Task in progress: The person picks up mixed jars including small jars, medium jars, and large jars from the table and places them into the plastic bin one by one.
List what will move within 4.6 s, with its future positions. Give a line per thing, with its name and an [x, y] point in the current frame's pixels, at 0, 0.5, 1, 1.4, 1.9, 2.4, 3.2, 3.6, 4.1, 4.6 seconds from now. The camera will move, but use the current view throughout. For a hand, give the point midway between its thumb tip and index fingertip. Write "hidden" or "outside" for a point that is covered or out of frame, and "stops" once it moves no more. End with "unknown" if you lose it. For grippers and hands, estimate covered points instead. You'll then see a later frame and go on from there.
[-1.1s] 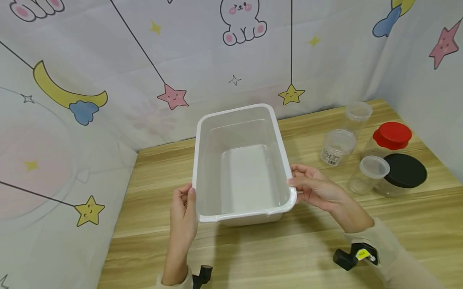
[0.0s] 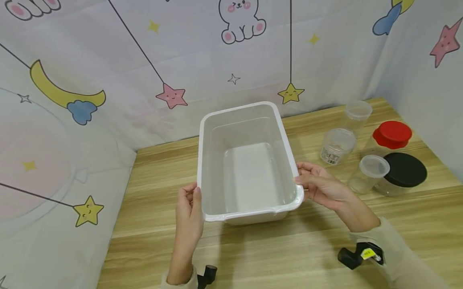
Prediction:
white plastic bin: [247, 162] [250, 162] [252, 162] [254, 162] [257, 161] [260, 161] [264, 161] [266, 160] [269, 160] [271, 160]
left hand: [195, 186] [197, 186] [200, 186] [202, 186] [205, 185] [208, 185] [212, 185] [214, 185] [216, 184] [220, 184]
right hand: [287, 174] [290, 174] [292, 174] [295, 174] [299, 174] [301, 173] [306, 172] [308, 172] [311, 171] [314, 170]

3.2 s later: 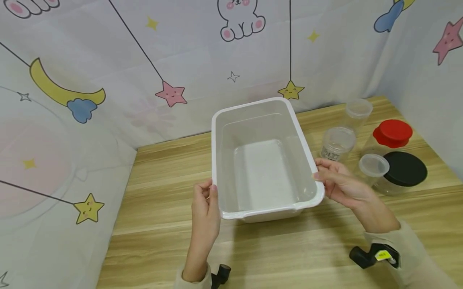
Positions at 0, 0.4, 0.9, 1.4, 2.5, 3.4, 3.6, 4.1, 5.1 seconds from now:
white plastic bin: [263, 159] [265, 158] [267, 158] [270, 158] stops
left hand: [210, 183] [212, 183] [214, 183] [219, 182] [221, 182] [220, 173] [220, 170] stops
right hand: [304, 171] [306, 170] [309, 170] [313, 169] [317, 169] [318, 170] [319, 170] [319, 170] [324, 165]

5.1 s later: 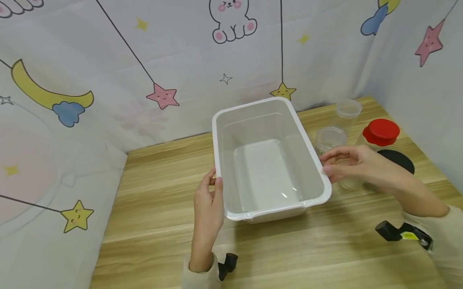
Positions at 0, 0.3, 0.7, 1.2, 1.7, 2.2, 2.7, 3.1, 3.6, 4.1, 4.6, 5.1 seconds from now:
right hand: [317, 165] [320, 157] [324, 147] [320, 134] [319, 129] [316, 126] [314, 128] [314, 130] [316, 131] [316, 132] [315, 135] [313, 139]

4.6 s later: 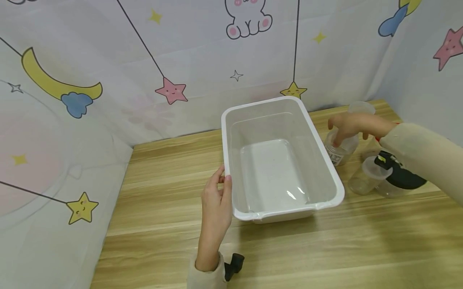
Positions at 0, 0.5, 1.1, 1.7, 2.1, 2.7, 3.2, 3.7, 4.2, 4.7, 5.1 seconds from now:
clear jar with barcode label: [341, 148] [341, 148] [341, 148] [342, 147] [342, 146] [344, 140] [346, 135] [349, 127] [355, 117] [362, 111] [364, 106]
right hand: [326, 137] [324, 141] [324, 143] [325, 142] [325, 140] [326, 134] [329, 129] [332, 121] [338, 112] [346, 105] [348, 100]

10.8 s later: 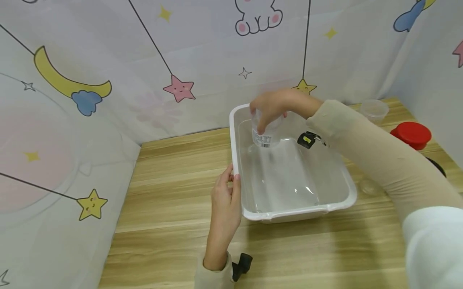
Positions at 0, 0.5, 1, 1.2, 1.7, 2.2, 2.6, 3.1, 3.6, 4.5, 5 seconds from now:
clear jar with barcode label: [267, 128] [265, 133] [262, 135] [262, 136] [260, 138] [258, 140] [258, 141] [258, 144] [258, 145] stops
right hand: [251, 125] [249, 129] [247, 131] [246, 132] [245, 134] [244, 137] [243, 138] [243, 139] [242, 143] stops

